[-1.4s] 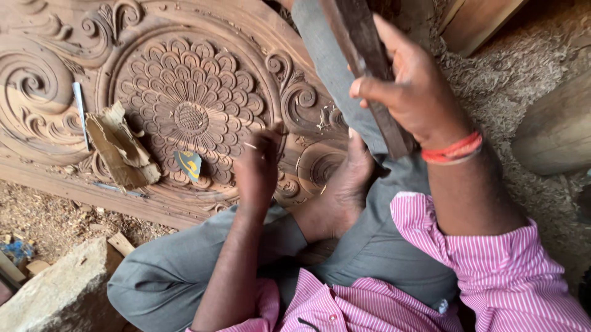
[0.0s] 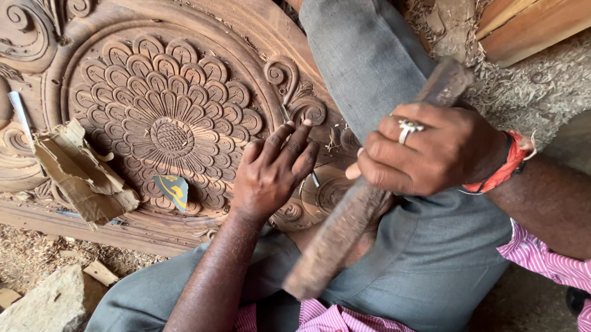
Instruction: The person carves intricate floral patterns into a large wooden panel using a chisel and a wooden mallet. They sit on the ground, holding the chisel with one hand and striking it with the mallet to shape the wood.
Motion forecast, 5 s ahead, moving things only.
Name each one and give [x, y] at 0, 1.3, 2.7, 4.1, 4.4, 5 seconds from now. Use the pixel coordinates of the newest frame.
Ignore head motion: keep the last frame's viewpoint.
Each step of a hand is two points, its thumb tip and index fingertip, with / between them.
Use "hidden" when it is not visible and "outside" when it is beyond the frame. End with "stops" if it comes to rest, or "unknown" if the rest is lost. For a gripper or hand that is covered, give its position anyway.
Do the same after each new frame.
wooden mallet: [374, 184] [377, 179] [372, 179] [369, 162] [370, 163] [369, 172]
left hand: [302, 158]/[312, 138] [299, 161]/[318, 136] [298, 155]/[316, 132] [297, 148]/[318, 125] stops
right hand: [350, 168]/[363, 145] [353, 170]/[370, 149] [340, 170]/[356, 153] [352, 160]/[380, 141] [351, 160]/[377, 140] [352, 158]/[370, 141]

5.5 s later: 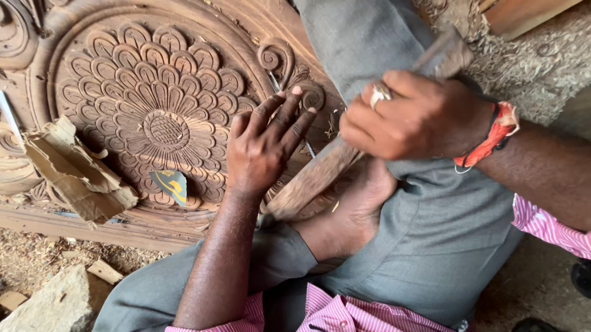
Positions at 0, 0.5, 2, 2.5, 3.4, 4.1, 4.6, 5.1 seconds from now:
wooden mallet: [365, 131] [369, 127] outside outside outside outside outside outside
thin dark metal chisel: [292, 116] [293, 112] [129, 144] [219, 192] [241, 198] [252, 191] [96, 167] [79, 187]
torn cardboard piece: [78, 171] [78, 171] [78, 171] [78, 171] [78, 171] [78, 171] [78, 171] [114, 161]
left hand: [295, 131]/[313, 104] [295, 129]/[313, 102] [111, 143]/[126, 127] [213, 192]/[205, 166] [239, 194]/[245, 195] [256, 200]/[253, 184] [146, 175]/[104, 190] [136, 171]/[118, 177]
right hand: [353, 124]/[374, 115] [349, 134]/[379, 120] [364, 35]/outside [374, 33]/outside [378, 32]/outside [380, 24]/outside [384, 16]/outside [391, 10]/outside

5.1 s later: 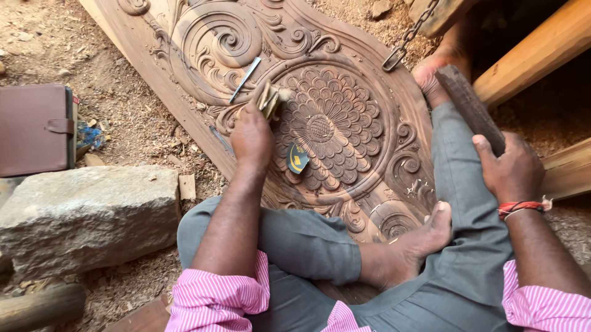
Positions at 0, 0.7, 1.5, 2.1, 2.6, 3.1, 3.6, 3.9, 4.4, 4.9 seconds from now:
thin dark metal chisel: [239, 95] [194, 100] [299, 141] [299, 132] [235, 108] [257, 107] [262, 118] [269, 121] [270, 118] [275, 98]
torn cardboard piece: [270, 100] [204, 97] [207, 105] stops
dark sandpaper scrap with yellow print: [297, 159] [297, 159] [302, 154] [302, 160] [262, 136] stops
left hand: [260, 118]/[250, 111] [207, 117]/[190, 115] [305, 159]/[287, 150] [300, 150]/[294, 141] [250, 110]/[235, 123] [262, 105]/[263, 114] [276, 123]/[273, 115] [274, 119]/[274, 117] [275, 120]/[274, 114] [295, 92]/[292, 91]
right hand: [475, 138]/[495, 140] [478, 136]/[496, 136] [477, 137]/[497, 135] [477, 134]/[496, 135] [483, 138]/[502, 139] [482, 140]/[500, 139] [475, 135]/[493, 134] [480, 142]/[498, 142] [482, 140]/[502, 139] [479, 144]/[509, 136]

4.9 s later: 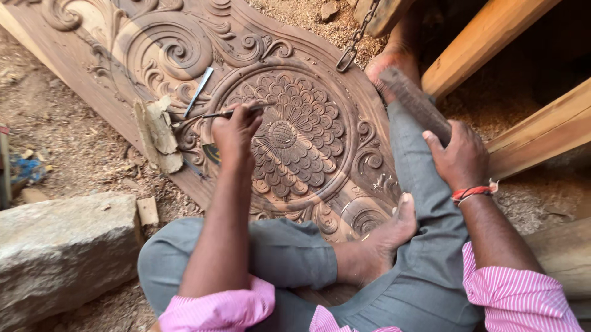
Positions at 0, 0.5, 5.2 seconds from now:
thin dark metal chisel: [226, 113] [242, 72] hidden
left hand: [246, 105]/[244, 104] [249, 63]/[244, 62] [267, 52]/[259, 49]
right hand: [424, 134]/[447, 125] [425, 119]/[448, 103] unknown

